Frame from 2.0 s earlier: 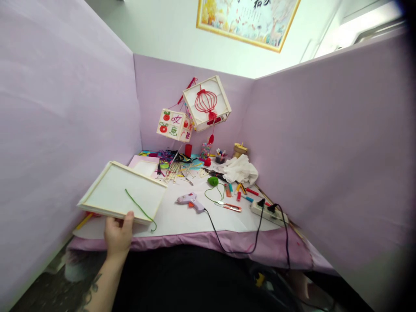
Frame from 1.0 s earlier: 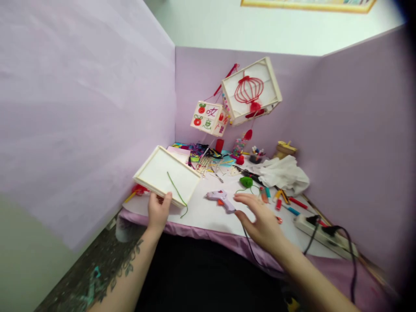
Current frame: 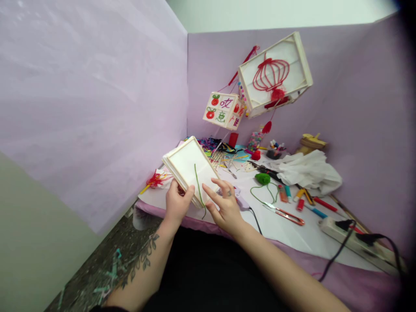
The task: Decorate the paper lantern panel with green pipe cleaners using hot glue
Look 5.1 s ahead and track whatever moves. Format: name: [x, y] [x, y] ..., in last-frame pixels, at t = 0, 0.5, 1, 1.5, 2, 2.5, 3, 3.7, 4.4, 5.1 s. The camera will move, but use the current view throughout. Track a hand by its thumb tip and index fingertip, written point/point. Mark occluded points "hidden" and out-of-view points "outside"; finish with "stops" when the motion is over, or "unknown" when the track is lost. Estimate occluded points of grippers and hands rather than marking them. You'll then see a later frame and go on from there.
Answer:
wood-framed white paper lantern: [192, 170] [192, 169] [191, 171] [190, 171] [188, 174] [181, 172] [193, 175] [205, 179] stops
lilac hot glue gun: [239, 197] [239, 197] [239, 197] [239, 197] [239, 197] [235, 191] [248, 187] [238, 204] [240, 206] [242, 186]
green pipe cleaner strand: [199, 190] [198, 187] [200, 191] [199, 191] [195, 192] [191, 189] [200, 191] [214, 199] [216, 201] [212, 201]
left hand: [193, 186]/[186, 184] [194, 187]/[188, 184] [193, 188]/[187, 185] [193, 189]/[187, 184] [188, 188]/[181, 187] [182, 185]/[176, 188] [193, 186]/[186, 185] [209, 197]/[201, 196] [211, 199]/[202, 199] [206, 200]/[199, 197]
right hand: [206, 202]/[201, 187] [202, 198]/[199, 182] [213, 191]/[211, 189] [203, 192]/[199, 177] [236, 182]/[234, 178] [235, 198]/[240, 197] [247, 197]/[242, 196] [231, 212]/[230, 212] [233, 214]/[232, 214] [241, 192]/[233, 195]

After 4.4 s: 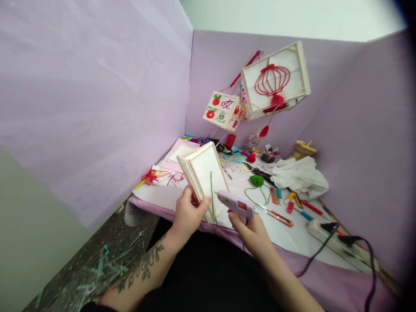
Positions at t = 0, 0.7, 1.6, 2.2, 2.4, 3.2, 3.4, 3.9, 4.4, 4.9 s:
wood-framed white paper lantern: [204, 178] [202, 179] [202, 179] [203, 180] [202, 180] [199, 179] [197, 179] [190, 178] stops
lilac hot glue gun: [237, 205] [245, 185] [246, 186] [244, 185] [244, 186] [244, 186] [244, 190] [221, 198] [219, 197] [218, 197]
green pipe cleaner strand: [213, 199] [209, 200] [209, 200] [209, 200] [209, 201] [208, 200] [204, 199] [197, 199] stops
left hand: [208, 197]/[199, 197] [203, 198]/[196, 194] [204, 197]/[196, 193] [204, 198]/[197, 192] [204, 198]/[196, 192] [201, 197]/[194, 191] [197, 196]/[190, 190] [188, 194]/[183, 185] stops
right hand: [229, 213]/[228, 213] [240, 191]/[231, 194] [241, 192]/[231, 194] [238, 192]/[228, 194] [239, 193]/[227, 194] [238, 195]/[226, 197] [233, 199]/[225, 198] [211, 207]/[208, 198] stops

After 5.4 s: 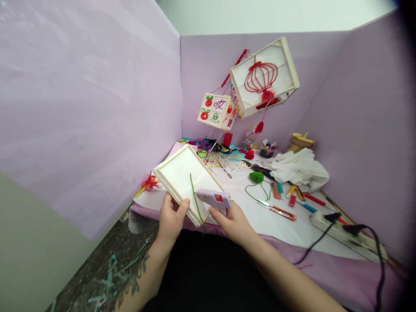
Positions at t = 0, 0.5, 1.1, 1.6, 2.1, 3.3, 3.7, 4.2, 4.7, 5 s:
lilac hot glue gun: [214, 199] [215, 200] [216, 203] [218, 204] [224, 205] [232, 195] stops
right hand: [210, 207]/[204, 197] [210, 209]/[204, 198] [211, 211]/[206, 202] [213, 214]/[206, 203] [222, 217]/[217, 212] [207, 216]/[197, 200] [209, 213]/[200, 199] stops

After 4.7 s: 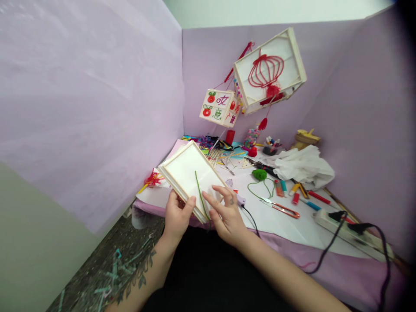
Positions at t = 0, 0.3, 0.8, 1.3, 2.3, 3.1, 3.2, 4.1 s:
red and silver craft knife: [282, 209] [282, 209] [282, 209] [282, 209] [273, 203] [238, 215] [231, 217] [217, 203]
left hand: [194, 196]/[187, 188] [194, 196]/[186, 187] [195, 197]/[187, 188] [194, 196]/[187, 188] [187, 191]/[180, 186] [194, 184]/[187, 181] [195, 184]/[187, 181] [197, 192]/[190, 185]
right hand: [211, 210]/[202, 195] [212, 210]/[203, 195] [213, 206]/[203, 191] [215, 212]/[204, 199] [273, 198]/[274, 202] [234, 226]/[234, 223] [213, 226]/[214, 224] [207, 204]/[213, 200]

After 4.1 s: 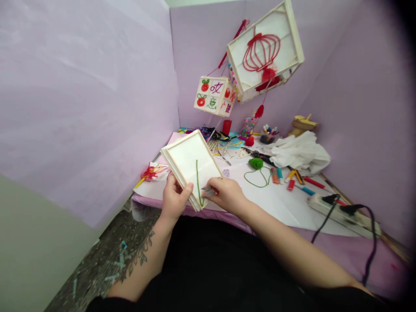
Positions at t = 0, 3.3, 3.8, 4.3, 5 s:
wood-framed white paper lantern: [193, 167] [205, 159] stops
lilac hot glue gun: [227, 174] [230, 173] [236, 168] [244, 165] [284, 177]
green pipe cleaner strand: [199, 191] [204, 178] stops
red and silver craft knife: [211, 192] [282, 191] stops
right hand: [203, 195]/[209, 191] [223, 182]/[230, 171] [233, 175]/[236, 166] [241, 176]/[243, 164] [280, 183]/[276, 175]

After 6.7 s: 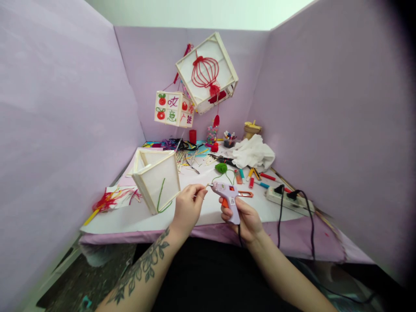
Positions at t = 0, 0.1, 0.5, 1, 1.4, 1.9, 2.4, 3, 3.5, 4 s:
lilac hot glue gun: [228, 197] [230, 195] [230, 196] [228, 197] [226, 198] [228, 197] [232, 194] [224, 192] [237, 196] [229, 200]
small wooden stick: [207, 186] [209, 189] [210, 191] [209, 192] [206, 190] [203, 188] [198, 196] [202, 200] [200, 205] [200, 205]
left hand: [203, 190]/[205, 191] [205, 193]/[207, 193] [209, 194]/[208, 197] [208, 193]/[207, 198] [207, 192]/[206, 195] [204, 189]/[202, 195] [200, 199]/[198, 196] [197, 203]/[202, 202] [167, 211]/[161, 210] [160, 202]/[154, 203]
right hand: [232, 197]/[226, 195] [234, 197]/[228, 194] [234, 197]/[227, 195] [233, 200]/[225, 197] [232, 203]/[224, 197] [233, 202]/[227, 195] [230, 198]/[224, 197] [224, 197]/[220, 202] [226, 201]/[226, 202] [219, 207]/[218, 206]

